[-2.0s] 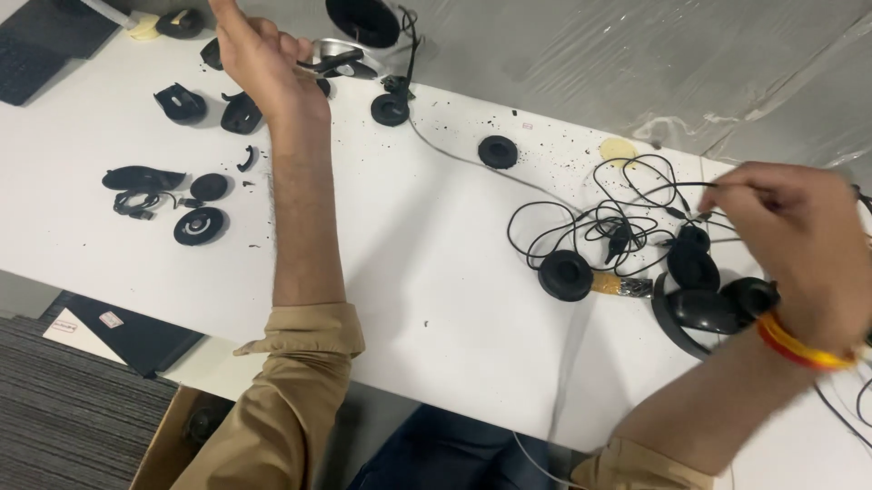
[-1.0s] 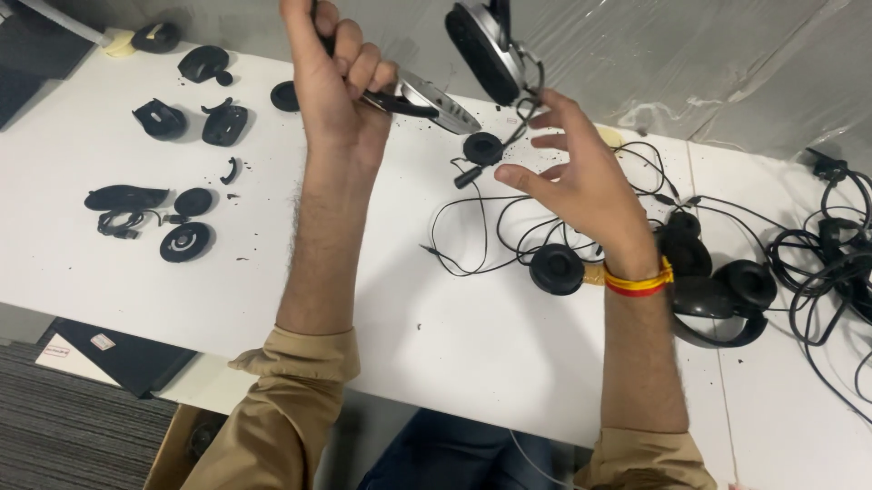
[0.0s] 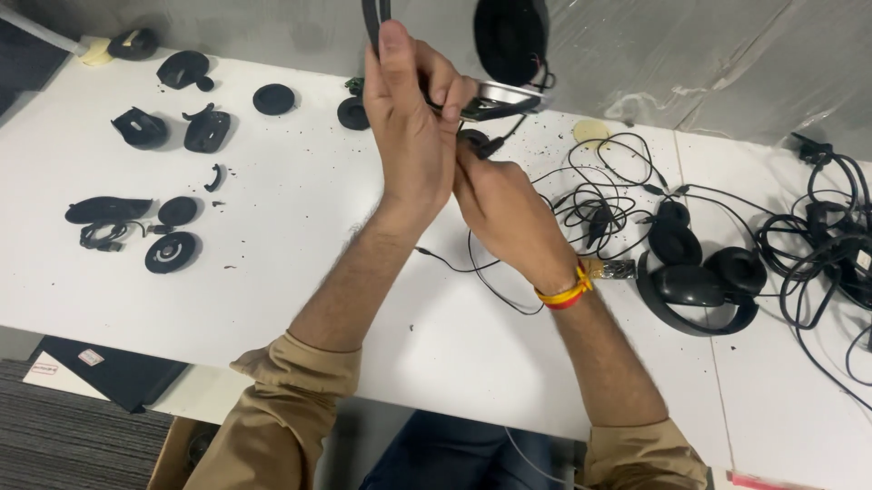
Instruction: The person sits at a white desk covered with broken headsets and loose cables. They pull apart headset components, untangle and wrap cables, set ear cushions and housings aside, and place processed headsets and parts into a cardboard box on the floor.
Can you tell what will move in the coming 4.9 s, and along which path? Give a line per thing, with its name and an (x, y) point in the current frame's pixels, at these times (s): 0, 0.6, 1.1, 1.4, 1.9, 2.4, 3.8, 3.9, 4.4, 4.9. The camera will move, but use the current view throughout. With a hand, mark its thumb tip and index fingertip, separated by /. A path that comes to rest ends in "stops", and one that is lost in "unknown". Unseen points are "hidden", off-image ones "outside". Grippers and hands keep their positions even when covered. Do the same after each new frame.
black and silver headset with microphone and cable: (484, 61) (491, 62) (507, 58) (504, 56) (574, 76) (612, 100) (512, 81) (487, 97) (436, 165) (453, 184)
left hand: (383, 37)/(416, 74) (418, 22)/(439, 52) (358, 19)/(394, 56) (354, 27)/(395, 60) (483, 59)/(494, 80) (545, 148)/(507, 108) (474, 87)/(435, 88) (460, 107)/(420, 110) (419, 176)/(391, 181) (434, 189)/(401, 181)
right hand: (462, 162)/(458, 147) (578, 127)/(562, 139) (497, 185)/(510, 191) (467, 211)/(477, 216) (524, 176)/(542, 163) (578, 132)/(587, 130) (473, 183)/(477, 182) (462, 187)/(465, 189) (424, 233)/(434, 230) (442, 218)/(462, 217)

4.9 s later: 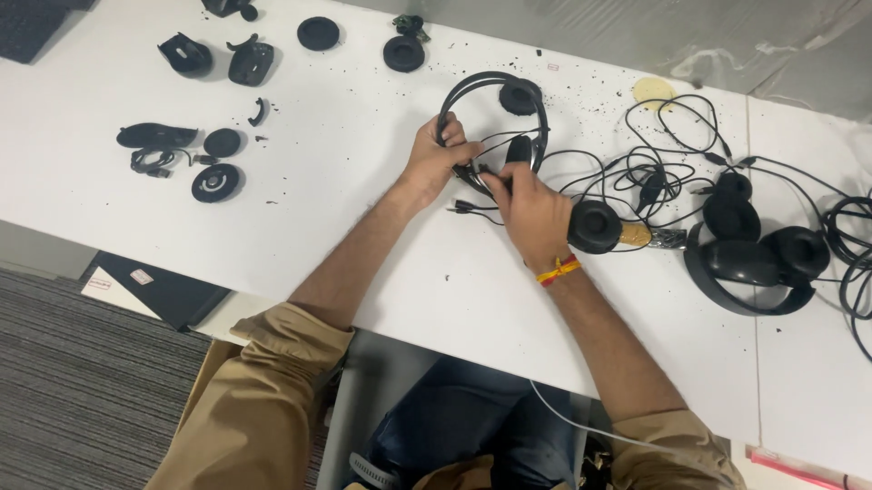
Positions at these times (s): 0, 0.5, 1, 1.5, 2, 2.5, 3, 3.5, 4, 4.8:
black and silver headset with microphone and cable: (499, 143) (490, 155) (508, 157) (558, 157) (554, 130) (504, 95) (510, 116) (518, 149) (524, 104) (501, 109)
left hand: (478, 147)/(443, 137) (471, 147)/(435, 130) (482, 148)/(446, 142) (497, 156)/(489, 143) (508, 171)/(496, 154) (474, 135)/(453, 122) (465, 145)/(451, 123) (470, 174)/(455, 146) (482, 150)/(467, 134) (463, 142)/(450, 122)
right hand: (484, 179)/(506, 179) (530, 155)/(553, 154) (567, 144)/(565, 153) (557, 148)/(537, 161) (549, 145)/(534, 163) (490, 188)/(497, 186) (544, 154)/(551, 152) (594, 136)/(591, 143) (503, 181)/(508, 175) (524, 169)/(531, 163)

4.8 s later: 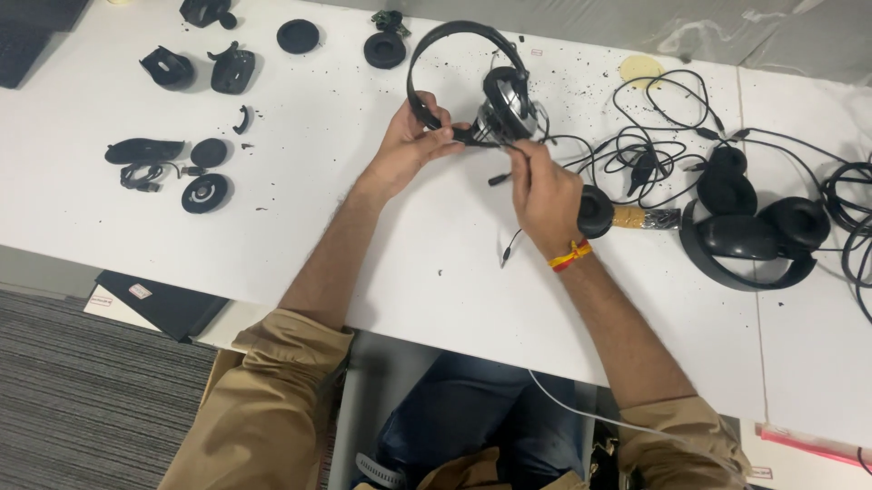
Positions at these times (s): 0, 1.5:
black and silver headset with microphone and cable: (484, 95) (508, 85)
left hand: (449, 131)/(434, 112) (479, 137)/(461, 129)
right hand: (511, 155)/(518, 149) (492, 174)/(505, 166)

